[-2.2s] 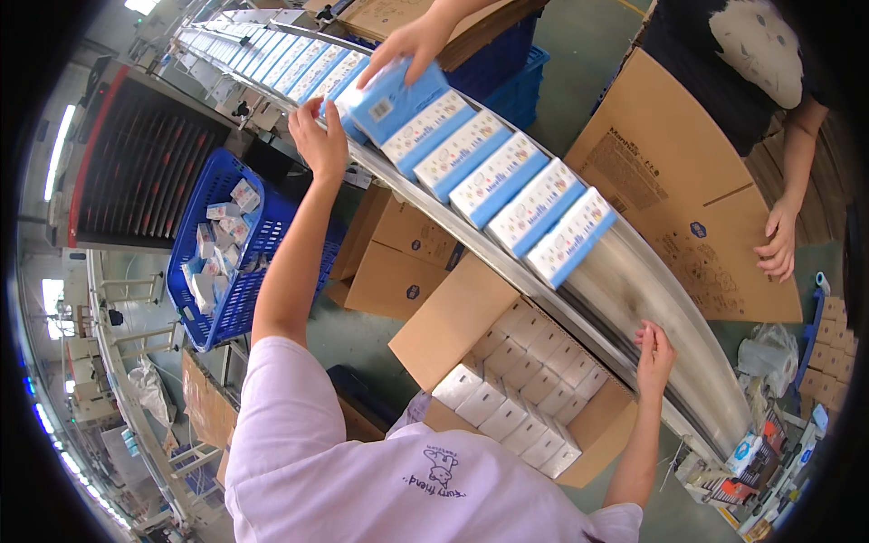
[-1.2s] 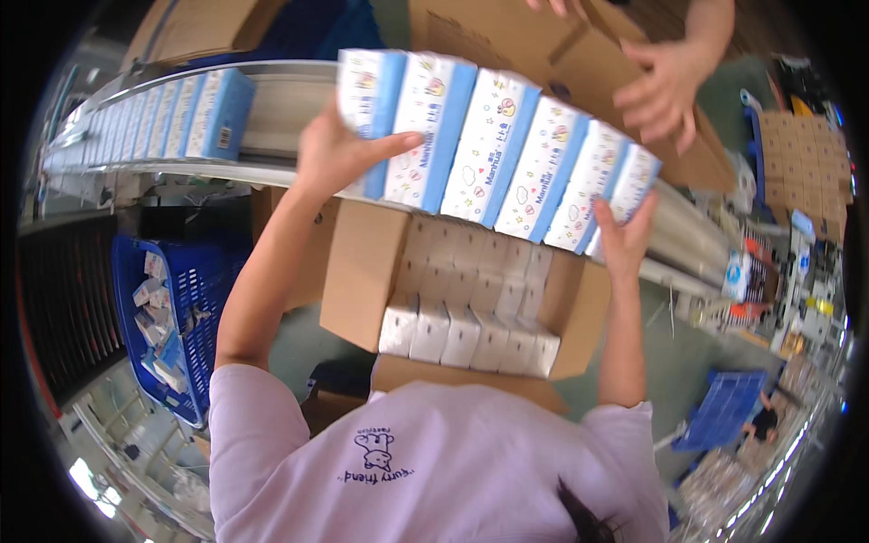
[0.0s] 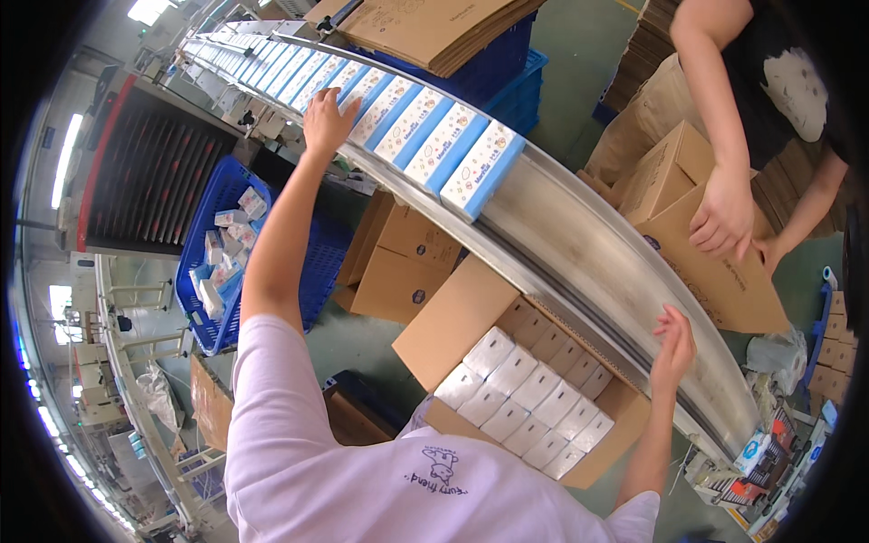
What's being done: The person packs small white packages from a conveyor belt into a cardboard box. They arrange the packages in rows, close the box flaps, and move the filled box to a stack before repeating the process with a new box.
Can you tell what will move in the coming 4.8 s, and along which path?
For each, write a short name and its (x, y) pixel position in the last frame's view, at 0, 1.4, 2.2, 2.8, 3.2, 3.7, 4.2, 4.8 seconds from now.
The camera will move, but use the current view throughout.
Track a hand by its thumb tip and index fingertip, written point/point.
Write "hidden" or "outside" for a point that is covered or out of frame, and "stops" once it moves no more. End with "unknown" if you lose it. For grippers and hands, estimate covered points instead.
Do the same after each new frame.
brown cardboard box: (523, 380) (523, 380) (523, 380) (535, 380) (546, 395) (545, 400) (540, 399) (566, 466)
row of blue-and-white tissue packs: (414, 129) (571, 387) (571, 365) (574, 355) (574, 355) hidden hidden hidden
left hand: (359, 102)/(337, 89) (527, 369)/(533, 311) (560, 366)/(567, 325) (454, 283)/(438, 260) (531, 376)/(548, 341) (514, 399)/(542, 381) (499, 366)/(505, 351) (583, 447)/(570, 435)
right hand: (675, 321)/(664, 312) (588, 436)/(642, 416) (606, 405)/(634, 390) (648, 455)/(645, 445) (530, 468)/(555, 437) (552, 431)/(571, 419) (605, 426)/(599, 431) (593, 502)/(580, 487)

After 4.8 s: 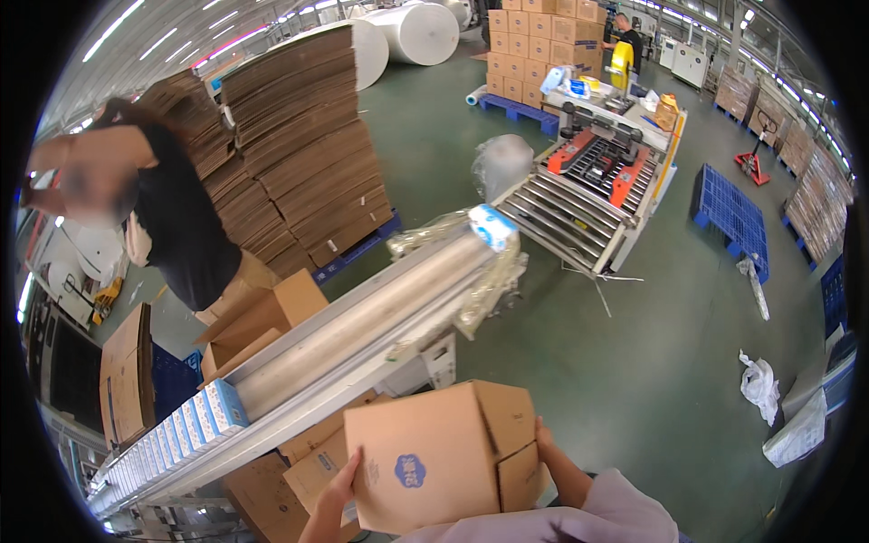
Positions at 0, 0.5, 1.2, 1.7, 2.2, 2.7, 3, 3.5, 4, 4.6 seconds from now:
brown cardboard box: (441, 457) (591, 371) (603, 223) (579, 167) (585, 142) (591, 142) (593, 154) hidden hidden hidden
left hand: (353, 452)/(367, 457) (544, 310)/(523, 337) (545, 204)/(541, 228) (560, 194)/(544, 204) (579, 167)/(556, 171) (541, 279)/(535, 285) (615, 336)/(611, 347) (650, 345)/(648, 351) (648, 393)/(647, 395) (556, 505)/(553, 508)
right hand: (533, 416)/(521, 428) (661, 390)/(647, 398) (652, 227)/(646, 241) (578, 152)/(585, 160) (578, 155)/(575, 145) (585, 160)/(580, 147) (581, 183)/(572, 177) (602, 276)/(596, 279) (567, 315)/(563, 314) (489, 372)/(491, 369)

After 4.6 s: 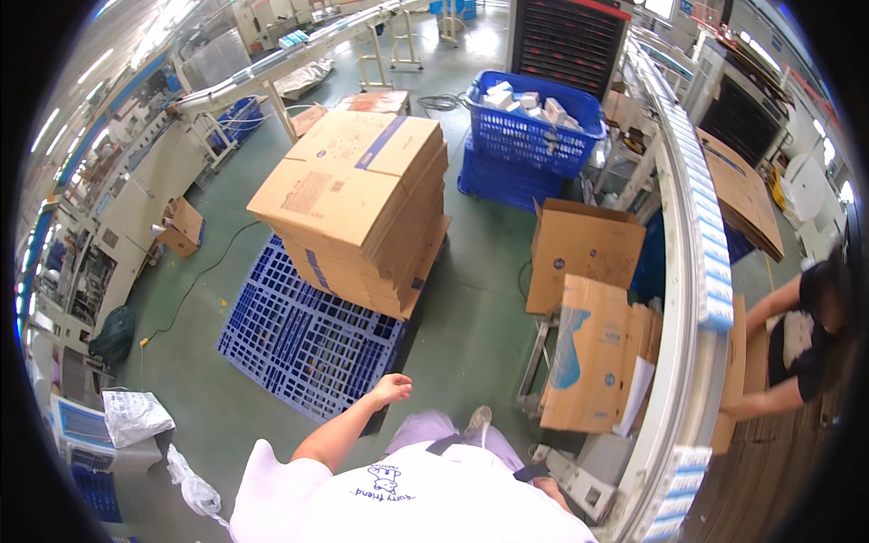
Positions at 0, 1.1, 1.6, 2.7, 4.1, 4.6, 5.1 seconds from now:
brown cardboard box: (346, 170) (346, 135) (518, 132) (642, 306) (650, 289) (628, 296) (624, 309)
left hand: (410, 384)/(410, 379) (354, 157)/(357, 149) (482, 127)/(499, 130) (683, 275)/(696, 281) (644, 235)/(632, 256) (632, 225)/(627, 231) (606, 256)/(625, 256)
right hand: (533, 477)/(531, 480) (558, 360)/(558, 361) (578, 224)/(608, 201) (629, 324)/(651, 335) (628, 228)/(654, 241) (632, 371)/(637, 390) (635, 360)/(633, 372)

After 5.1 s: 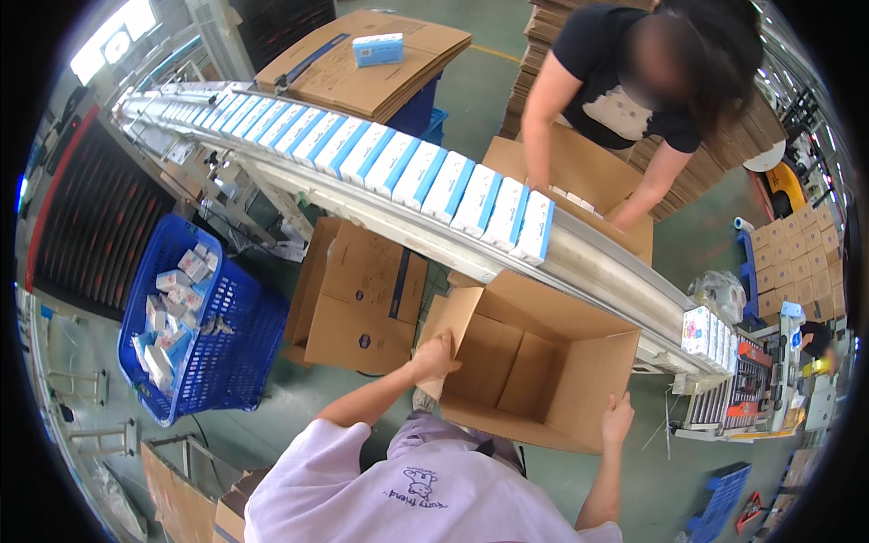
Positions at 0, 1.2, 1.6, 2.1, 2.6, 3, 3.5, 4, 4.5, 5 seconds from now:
brown cardboard box: (530, 364) (502, 338) (500, 342) (500, 345) (496, 344) (499, 346) (482, 352) (516, 369) (516, 375) (524, 357)
row of blue-and-white tissue packs: (709, 339) (709, 339) (709, 339) (709, 339) (709, 339) (709, 339) (709, 339) (700, 347) (693, 339) (684, 330)
left hand: (453, 368)/(448, 329) (426, 350)/(416, 329) (429, 372)/(423, 340) (429, 360)/(427, 335) (425, 367)/(415, 340) (430, 372)/(420, 346) (434, 367)/(420, 344) (478, 410)/(480, 399) (480, 423)/(483, 412) (499, 415)/(495, 409)
right hand: (613, 394)/(619, 393) (565, 384)/(582, 374) (566, 385)/(585, 372) (568, 390)/(586, 378) (565, 388)/(583, 375) (566, 388)/(585, 374) (628, 381)/(625, 377) (725, 361)/(734, 358) (719, 333)/(713, 346) (709, 324)/(709, 331)

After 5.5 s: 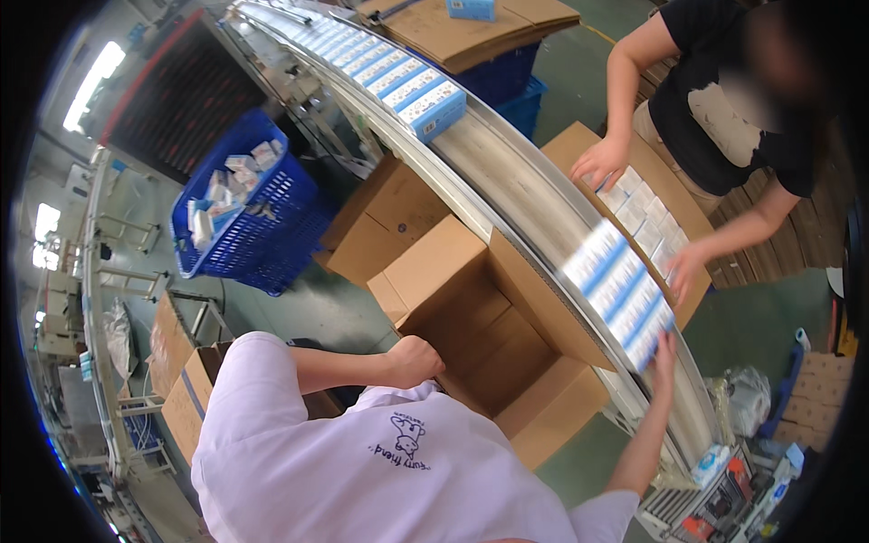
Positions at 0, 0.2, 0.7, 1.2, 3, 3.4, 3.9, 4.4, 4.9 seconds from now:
row of blue-and-white tissue packs: (619, 292) (562, 228) (503, 168) (571, 231) (455, 366) stops
row of blue-and-white tissue packs: hidden hidden hidden hidden (476, 161) (529, 201) (518, 186) (586, 245) (471, 366)
left hand: (428, 373)/(424, 372) (429, 384)/(426, 381) (462, 134)/(435, 112) (543, 203)/(526, 178) (411, 351)/(440, 330) (463, 306)/(474, 289) (485, 135)/(451, 111) (547, 215)/(528, 160) (474, 338)/(449, 299)
right hand: (662, 331)/(658, 328) (614, 266)/(612, 272) (594, 291)/(592, 285) (616, 283)/(639, 296) (461, 392)/(476, 372) (575, 223)/(586, 229) (583, 257)/(586, 252) (629, 319)/(670, 321) (499, 376)/(526, 394)

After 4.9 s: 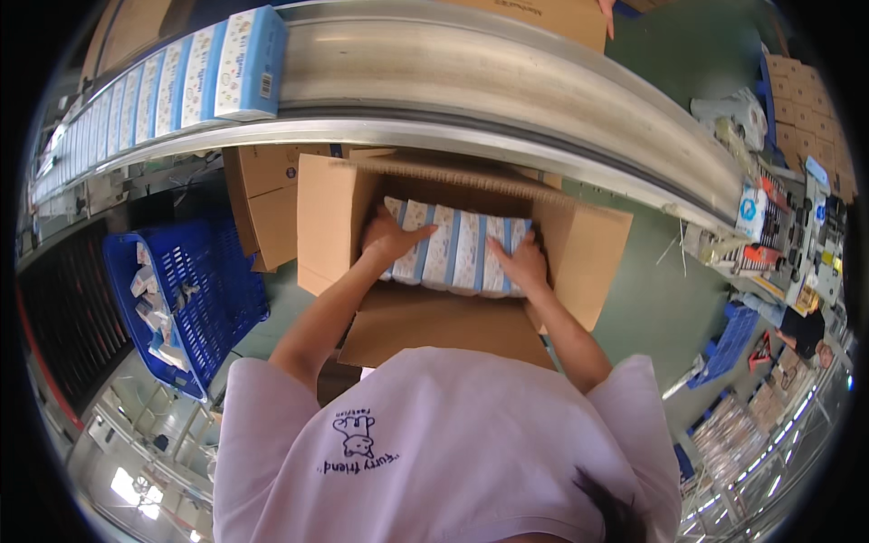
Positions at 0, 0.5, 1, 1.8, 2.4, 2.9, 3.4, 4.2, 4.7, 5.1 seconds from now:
row of blue-and-white tissue packs: (455, 250) (448, 240) (448, 230) stops
row of blue-and-white tissue packs: (183, 84) (183, 84) (291, 62) (479, 157) (457, 201) (459, 189) (438, 194) stops
row of blue-and-white tissue packs: hidden hidden hidden (168, 94) (168, 94) (168, 94) (168, 94) (427, 95) (444, 291) (441, 293)
left hand: (434, 228)/(379, 210) (423, 252)/(430, 210) (196, 106)/(160, 97) (367, 214)/(286, 126) (422, 246)/(435, 177) (438, 204)/(404, 184) (209, 108)/(188, 96) (334, 133)/(286, 82) (411, 253)/(385, 254) (392, 235)/(378, 221)
right hand: (489, 242)/(529, 235) (468, 251)/(472, 207) (513, 60)/(506, 51) (622, 227)/(718, 210) (477, 261)/(483, 193) (492, 200)/(525, 196) (504, 155)/(502, 134) (606, 173)/(680, 145) (498, 272)/(526, 281) (507, 276)/(506, 236)

